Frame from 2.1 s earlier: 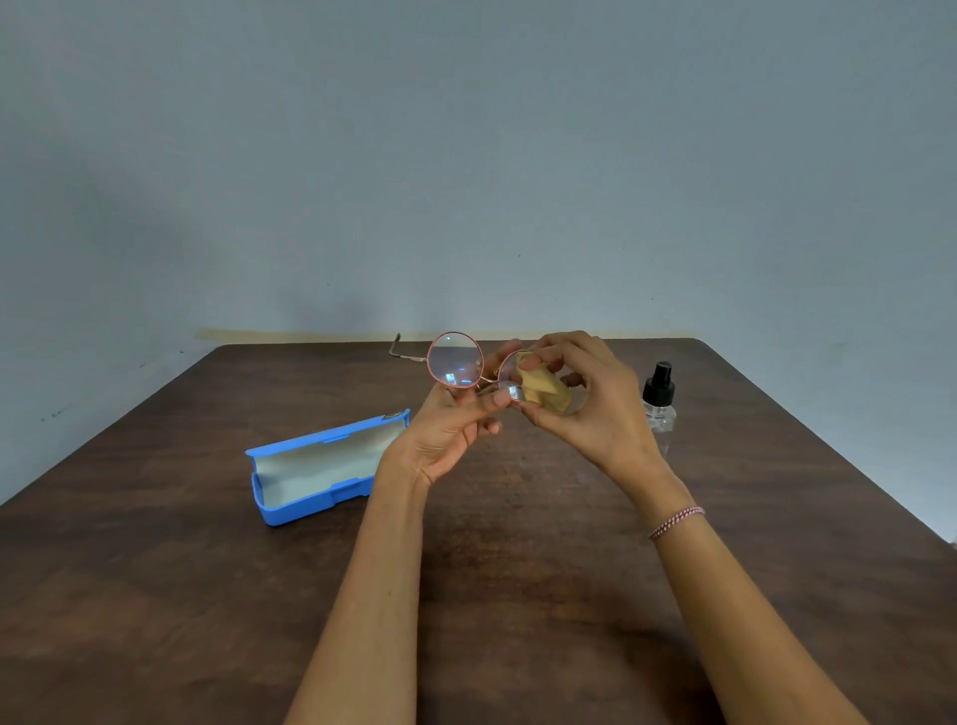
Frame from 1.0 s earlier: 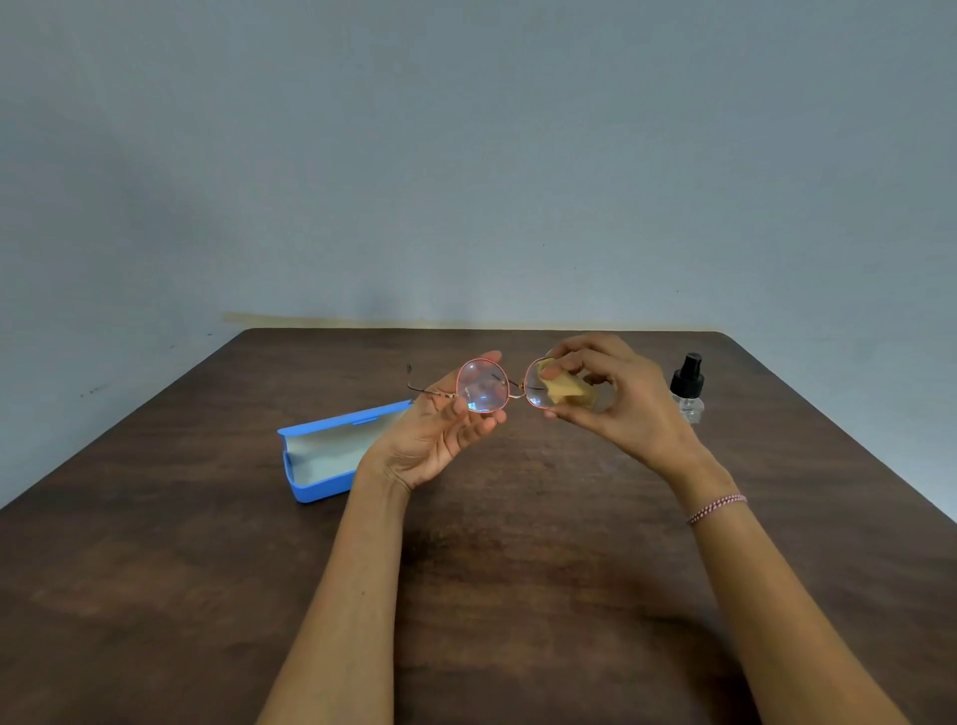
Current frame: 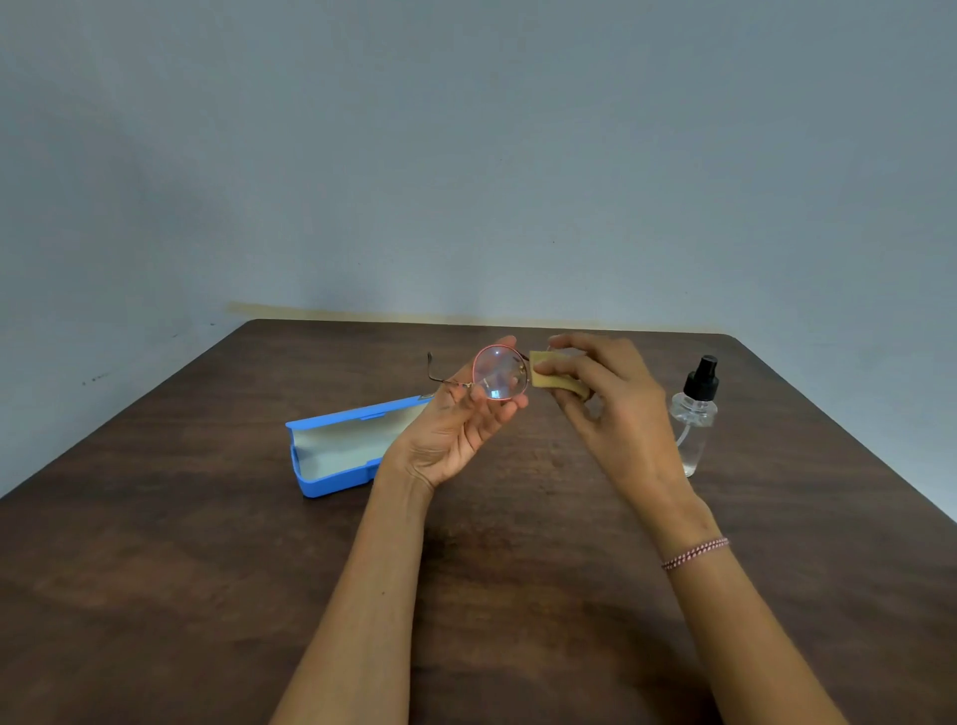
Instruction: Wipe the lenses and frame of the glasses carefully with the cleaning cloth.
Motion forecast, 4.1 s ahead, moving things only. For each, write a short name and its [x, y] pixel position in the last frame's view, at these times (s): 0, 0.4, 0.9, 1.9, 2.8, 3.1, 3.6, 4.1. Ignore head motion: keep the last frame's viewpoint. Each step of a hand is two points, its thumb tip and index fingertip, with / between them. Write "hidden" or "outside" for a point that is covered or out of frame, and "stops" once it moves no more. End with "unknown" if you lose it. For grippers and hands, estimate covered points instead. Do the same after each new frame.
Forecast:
round wire-frame glasses: [526, 374] [533, 371] [533, 364] [551, 395] [531, 399] [536, 400] [528, 399] [526, 398]
yellow cleaning cloth: [556, 375] [558, 397] [559, 398] [552, 356] [520, 362] [529, 357] [512, 366] [515, 379]
left hand: [495, 394]/[520, 346] [503, 379]/[538, 348] [514, 366]/[525, 326] [556, 394]/[577, 374] [519, 372]/[543, 338] [526, 378]/[547, 345] [515, 377]/[533, 338] [509, 374]/[528, 337]
right hand: [553, 384]/[544, 359] [541, 398]/[537, 376] [535, 391]/[534, 370] [560, 368]/[552, 343] [531, 380]/[520, 345] [543, 379]/[532, 340] [532, 397]/[509, 354] [523, 393]/[515, 363]

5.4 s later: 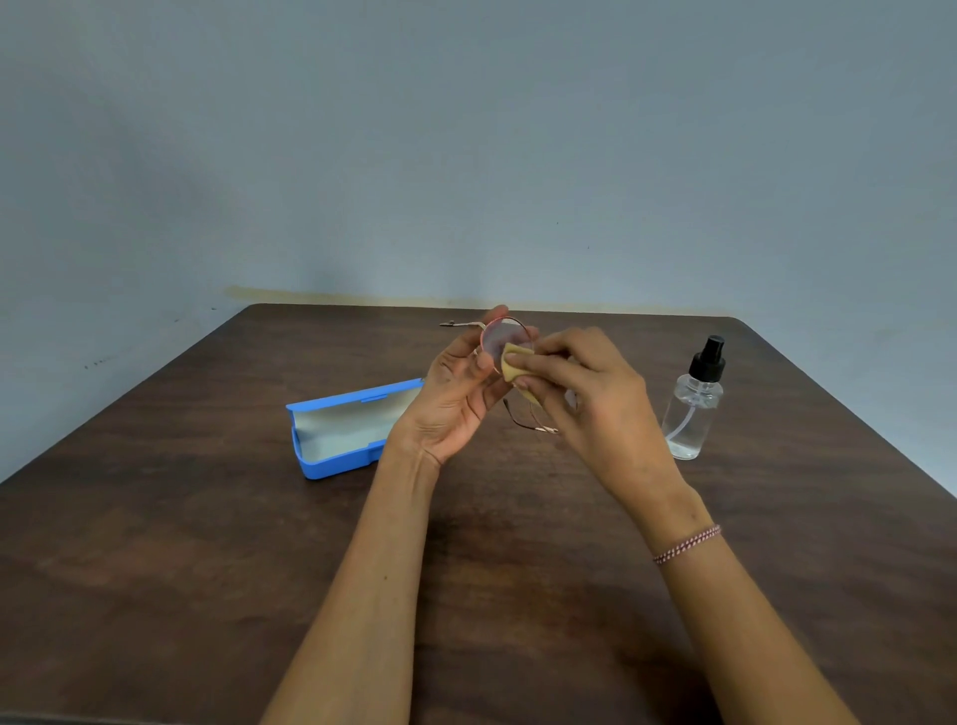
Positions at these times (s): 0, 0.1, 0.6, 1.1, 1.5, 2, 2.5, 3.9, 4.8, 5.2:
round wire-frame glasses: [519, 377] [526, 382] [541, 393] [537, 389] [552, 397] [546, 386] [546, 382] [544, 385] [549, 384] [541, 382]
yellow cleaning cloth: [516, 365] [529, 359] [541, 356] [583, 346] [594, 328] [545, 346] [540, 345] [522, 345] [537, 344] [534, 349]
left hand: [503, 352]/[516, 311] [511, 358]/[525, 317] [522, 362]/[536, 325] [517, 360]/[533, 324] [538, 364]/[553, 330] [543, 361]/[555, 330] [531, 363]/[542, 329] [527, 365]/[539, 323] [527, 364]/[540, 322] [517, 360]/[529, 320]
right hand: [524, 375]/[515, 348] [538, 363]/[532, 338] [545, 353]/[542, 329] [585, 348]/[586, 319] [601, 316]/[594, 324] [548, 367]/[538, 340] [529, 358]/[545, 311] [542, 357]/[529, 327] [553, 350]/[547, 324] [544, 356]/[541, 330]

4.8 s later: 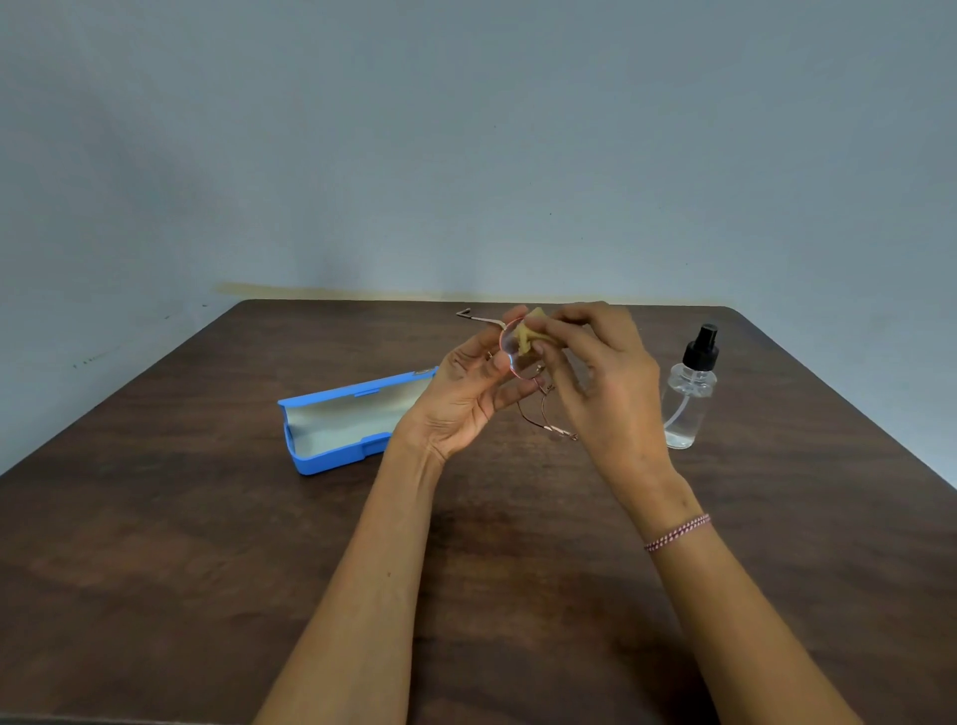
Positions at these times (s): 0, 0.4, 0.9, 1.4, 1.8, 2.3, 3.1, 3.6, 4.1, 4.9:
round wire-frame glasses: [541, 375] [534, 373] [535, 372] [511, 351] [513, 350] [512, 347] [525, 359] [525, 357] [490, 335] [513, 323]
yellow cleaning cloth: [529, 335] [526, 340] [530, 336] [510, 361] [514, 364] [517, 354] [523, 350] [539, 351] [552, 363] [581, 346]
left hand: [519, 354]/[532, 313] [509, 351]/[521, 311] [515, 352]/[527, 315] [485, 330]/[495, 290] [489, 333]/[493, 289] [490, 326]/[492, 283] [510, 343]/[519, 299] [499, 337]/[503, 292] [450, 320]/[455, 271] [475, 319]/[504, 311]
right hand: [545, 341]/[539, 314] [537, 347]/[533, 320] [541, 341]/[538, 315] [519, 370]/[508, 348] [519, 371]/[510, 349] [523, 362]/[515, 337] [527, 360]/[521, 331] [545, 348]/[539, 322] [559, 356]/[541, 351] [563, 347]/[557, 330]

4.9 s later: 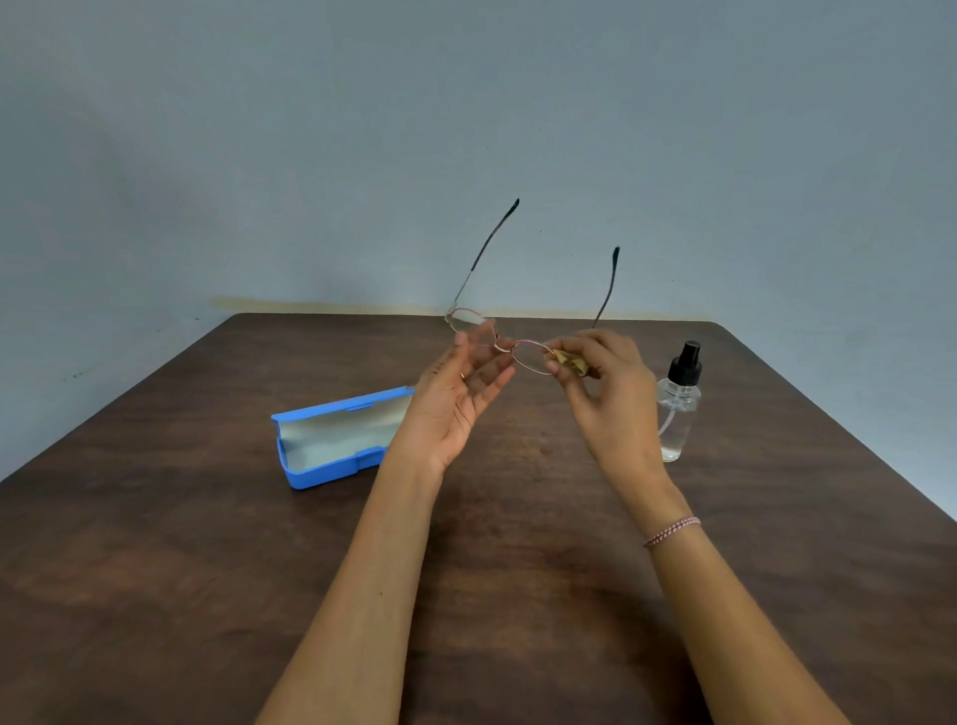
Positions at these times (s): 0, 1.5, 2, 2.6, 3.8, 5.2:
round wire-frame glasses: [504, 339] [490, 344] [505, 354] [498, 353] [509, 356] [497, 359]
yellow cleaning cloth: [570, 362] [574, 374] [593, 354] [576, 346] [574, 355] [581, 322]
left hand: [467, 335]/[495, 328] [515, 354]/[510, 327] [532, 365]/[526, 340] [524, 360]/[518, 340] [536, 369]/[528, 343] [502, 353]/[516, 347]
right hand: [552, 363]/[546, 347] [571, 374]/[577, 354] [596, 352]/[606, 348] [594, 358]/[584, 336] [574, 361]/[575, 346] [581, 328]/[582, 313]

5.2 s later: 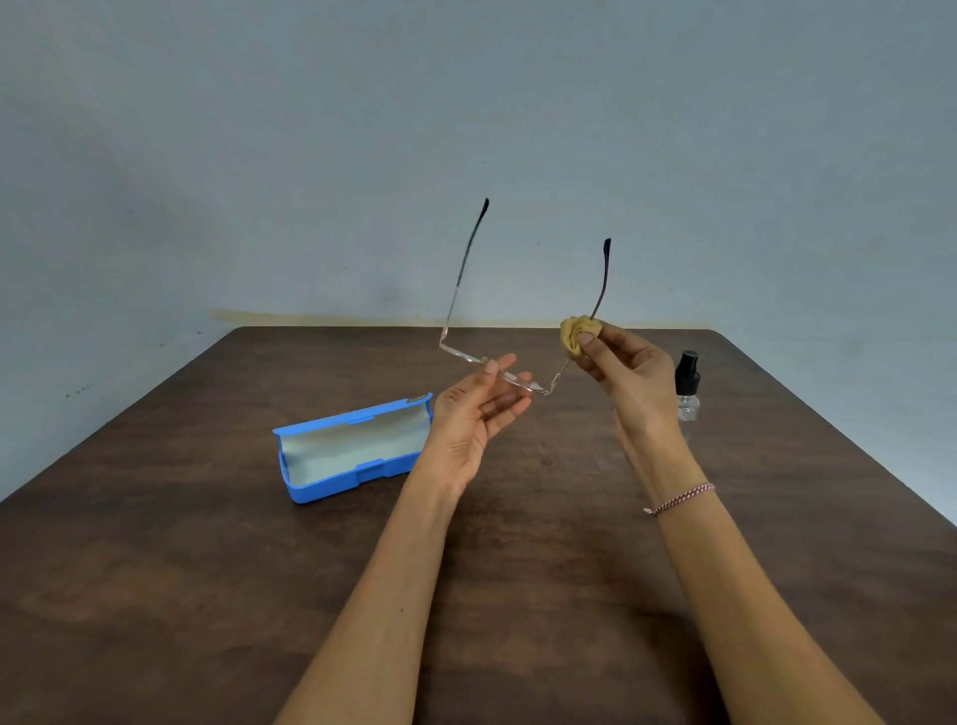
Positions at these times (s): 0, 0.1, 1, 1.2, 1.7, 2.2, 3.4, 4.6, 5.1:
round wire-frame glasses: [496, 371] [491, 378] [483, 379] [472, 372] [482, 377] [483, 386] [479, 379] [500, 387] [508, 392]
yellow cleaning cloth: [579, 333] [573, 338] [598, 330] [529, 381] [544, 373] [607, 321] [555, 367] [616, 332] [622, 315]
left hand: [502, 365]/[515, 359] [498, 367]/[515, 365] [490, 367]/[505, 374] [476, 361]/[491, 363] [491, 368]/[501, 369] [489, 376]/[503, 386] [488, 371]/[501, 382] [487, 368]/[492, 355] [488, 384]/[489, 366]
right hand: [579, 339]/[580, 325] [575, 341]/[577, 328] [602, 331]/[603, 317] [533, 382]/[532, 372] [547, 372]/[548, 366] [611, 325]/[618, 311] [559, 366]/[558, 359] [621, 328]/[626, 318] [629, 316]/[640, 301]

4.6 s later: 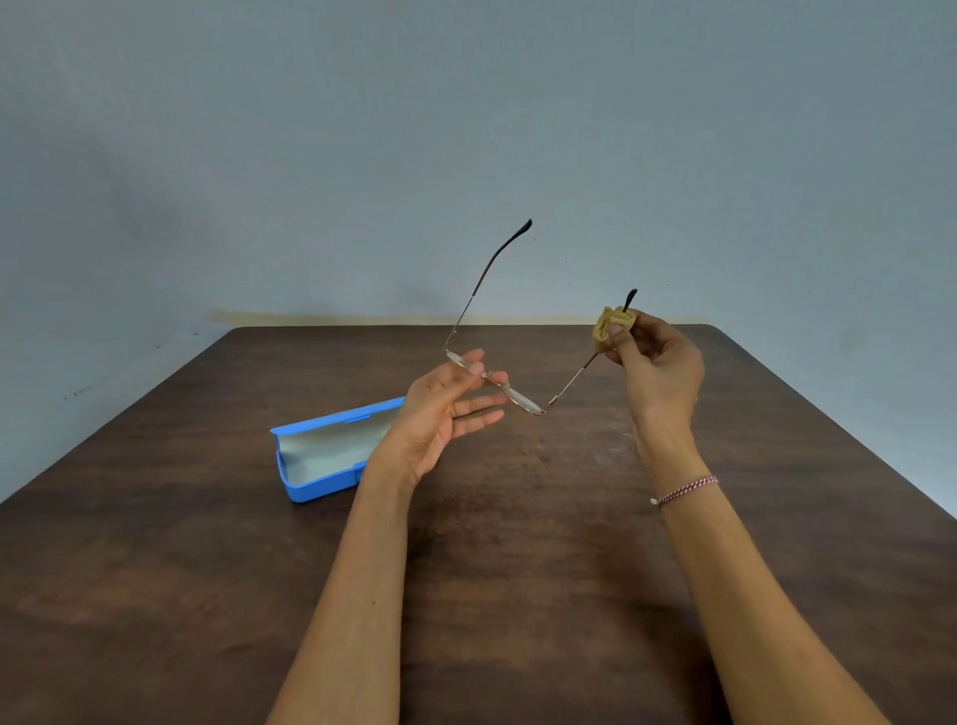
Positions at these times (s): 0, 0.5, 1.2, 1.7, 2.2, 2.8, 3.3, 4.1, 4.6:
round wire-frame glasses: [496, 384] [505, 389] [541, 380] [541, 394] [533, 388] [521, 400] [531, 405] [559, 424] [550, 416]
yellow cleaning cloth: [612, 327] [617, 310] [530, 340] [507, 356] [491, 318] [476, 364] [485, 361] [527, 316] [501, 350]
left hand: [483, 364]/[488, 352] [484, 381]/[485, 363] [536, 388]/[519, 360] [544, 398]/[527, 374] [530, 396]/[516, 375] [522, 396]/[519, 384] [528, 402]/[523, 387] [544, 424]/[541, 401] [533, 415]/[528, 394]
right hand: [617, 323]/[622, 313] [624, 311]/[635, 296] [537, 348]/[538, 327] [515, 363]/[517, 336] [496, 319]/[494, 306] [479, 364]/[480, 350] [487, 360]/[489, 347] [528, 319]/[535, 304] [503, 350]/[507, 336]

